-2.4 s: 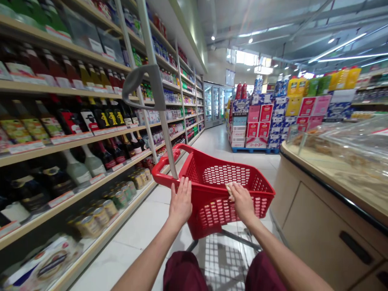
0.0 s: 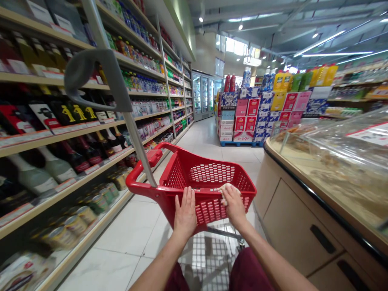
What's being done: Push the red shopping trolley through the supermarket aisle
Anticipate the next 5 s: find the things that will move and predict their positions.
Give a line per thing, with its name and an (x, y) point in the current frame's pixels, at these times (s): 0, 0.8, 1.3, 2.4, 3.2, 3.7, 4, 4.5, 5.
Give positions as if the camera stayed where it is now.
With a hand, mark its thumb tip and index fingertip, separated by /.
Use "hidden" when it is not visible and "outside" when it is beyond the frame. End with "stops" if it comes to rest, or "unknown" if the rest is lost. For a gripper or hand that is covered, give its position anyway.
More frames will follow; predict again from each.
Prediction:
white cleaning cloth: (225, 192) (210, 193) (200, 194) (179, 190) (149, 177) (159, 198) (163, 205) (189, 196) (210, 208)
left hand: (192, 210)/(193, 191) (192, 210)/(194, 191) (187, 210)/(189, 191) (141, 206)/(145, 185) (141, 208)/(146, 186) (142, 208)/(145, 186) (144, 208)/(145, 186) (167, 220)/(170, 199) (195, 221)/(200, 203)
right hand: (229, 198)/(223, 188) (215, 200)/(208, 190) (206, 202)/(198, 191) (179, 201)/(169, 194) (155, 189)/(140, 186) (165, 216)/(155, 212) (165, 222)/(158, 214) (191, 212)/(185, 204) (212, 215)/(204, 208)

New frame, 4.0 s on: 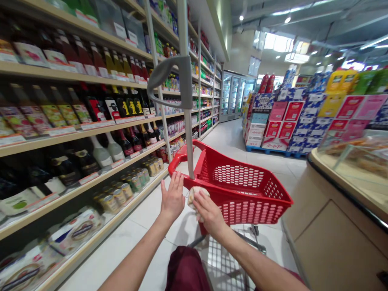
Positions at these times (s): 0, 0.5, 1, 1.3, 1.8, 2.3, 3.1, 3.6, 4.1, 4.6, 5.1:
red shopping trolley: (228, 190) (226, 190) (225, 187) (225, 186) (224, 186) (225, 186) (226, 185) (233, 182) (239, 178) (243, 174) (244, 171)
white cleaning cloth: (196, 196) (220, 194) (239, 210) (251, 203) (266, 223) (283, 208) (258, 193) (247, 188) (230, 179) (255, 184) (261, 177)
left hand: (181, 195)/(183, 175) (199, 211)/(203, 192) (224, 219)/(230, 203) (235, 220)/(241, 204) (246, 224)/(251, 207) (248, 224)/(252, 206) (221, 187)/(222, 189) (233, 190)/(237, 183) (214, 182)/(214, 173) (231, 179)/(226, 168) (253, 177)/(253, 165)
right hand: (197, 212)/(191, 203) (221, 209)/(215, 200) (241, 217)/(234, 209) (254, 217)/(248, 206) (269, 225)/(260, 214) (287, 220)/(281, 205) (266, 203)/(259, 192) (251, 193)/(244, 183) (232, 188)/(225, 176) (253, 192)/(247, 178) (267, 180)/(259, 168)

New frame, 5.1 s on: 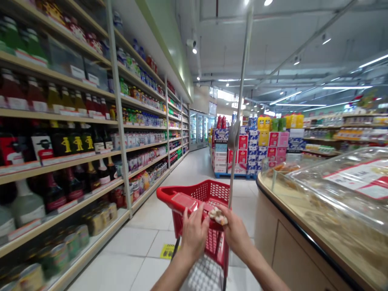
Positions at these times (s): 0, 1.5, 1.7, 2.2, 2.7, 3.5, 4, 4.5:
red shopping trolley: (201, 212) (194, 216) (193, 217) (196, 215) (199, 214) stops
white cleaning cloth: (218, 216) (169, 201) (199, 205) (193, 208) (173, 201) (178, 204) (178, 205) (205, 209)
left hand: (209, 218)/(209, 204) (176, 206)/(179, 196) (195, 212)/(200, 203) (187, 216)/(193, 205) (177, 206)/(181, 198) (184, 208)/(186, 200) (182, 212)/(184, 202) (200, 215)/(202, 205)
right hand: (223, 219)/(215, 206) (220, 211)/(218, 201) (222, 210)/(219, 201) (214, 213)/(208, 204) (221, 213)/(214, 204) (225, 215)/(217, 205) (230, 216)/(223, 206) (230, 215)/(224, 205)

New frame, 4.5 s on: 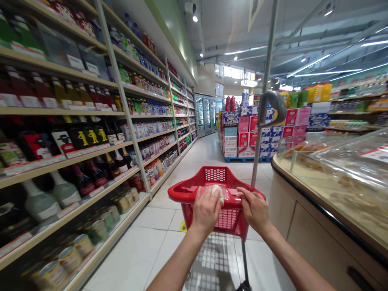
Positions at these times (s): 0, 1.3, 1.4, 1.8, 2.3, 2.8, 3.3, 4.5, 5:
white cleaning cloth: (218, 193) (202, 190) (206, 190) (199, 192) (225, 193) (233, 196) (237, 194) (232, 193) (257, 182)
left hand: (213, 199)/(214, 189) (210, 195)/(210, 186) (208, 194)/(205, 182) (196, 210)/(195, 190) (202, 204)/(199, 190) (209, 207)/(204, 192) (207, 206)/(202, 191) stops
right hand: (245, 198)/(237, 189) (244, 199)/(238, 187) (237, 198)/(232, 185) (199, 201)/(199, 190) (237, 204)/(229, 196) (236, 205)/(235, 200) (239, 206)/(236, 197) (243, 205)/(233, 196) (258, 194)/(252, 186)

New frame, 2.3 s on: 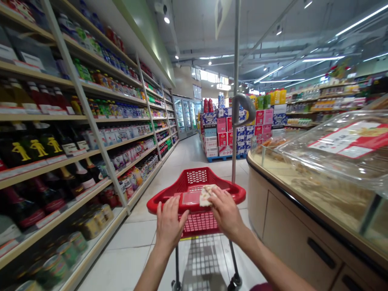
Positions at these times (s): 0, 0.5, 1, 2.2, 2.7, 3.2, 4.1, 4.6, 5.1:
red shopping trolley: (198, 200) (199, 201) (199, 200) (197, 202) (195, 201) (191, 203) stops
white cleaning cloth: (207, 195) (214, 196) (219, 194) (214, 194) (235, 180) (212, 190) (221, 184) (198, 198) (214, 183)
right hand: (219, 204)/(211, 197) (218, 205)/(217, 200) (221, 205)/(217, 197) (224, 204)/(214, 196) (237, 191)/(232, 184) (223, 194)/(215, 186) (226, 192)/(216, 182) (211, 201)/(200, 194) (217, 193)/(207, 184)

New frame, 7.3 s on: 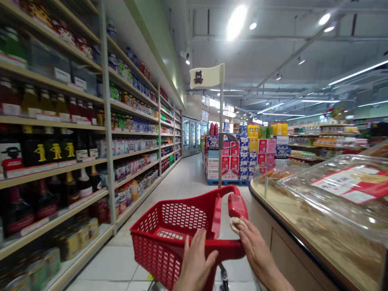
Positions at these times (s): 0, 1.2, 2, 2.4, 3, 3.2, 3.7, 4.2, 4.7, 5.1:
red shopping trolley: (189, 234) (192, 241) (189, 237) (188, 242) (188, 240) (190, 243) (191, 243) (190, 241) stops
white cleaning cloth: (235, 224) (236, 223) (247, 216) (255, 220) (227, 230) (245, 223) (221, 238) (233, 227) (249, 217) (236, 224)
left hand: (212, 250)/(203, 230) (193, 272)/(189, 252) (184, 277)/(185, 251) (181, 281)/(184, 252) (178, 283)/(182, 251) stops
right hand: (240, 231)/(232, 222) (241, 228)/(236, 220) (251, 229)/(240, 218) (255, 231)/(245, 220) (243, 237)/(231, 228) (250, 233)/(240, 223) (236, 242)/(224, 232) (244, 233)/(232, 226) (253, 230)/(242, 220) (240, 231)/(230, 224)

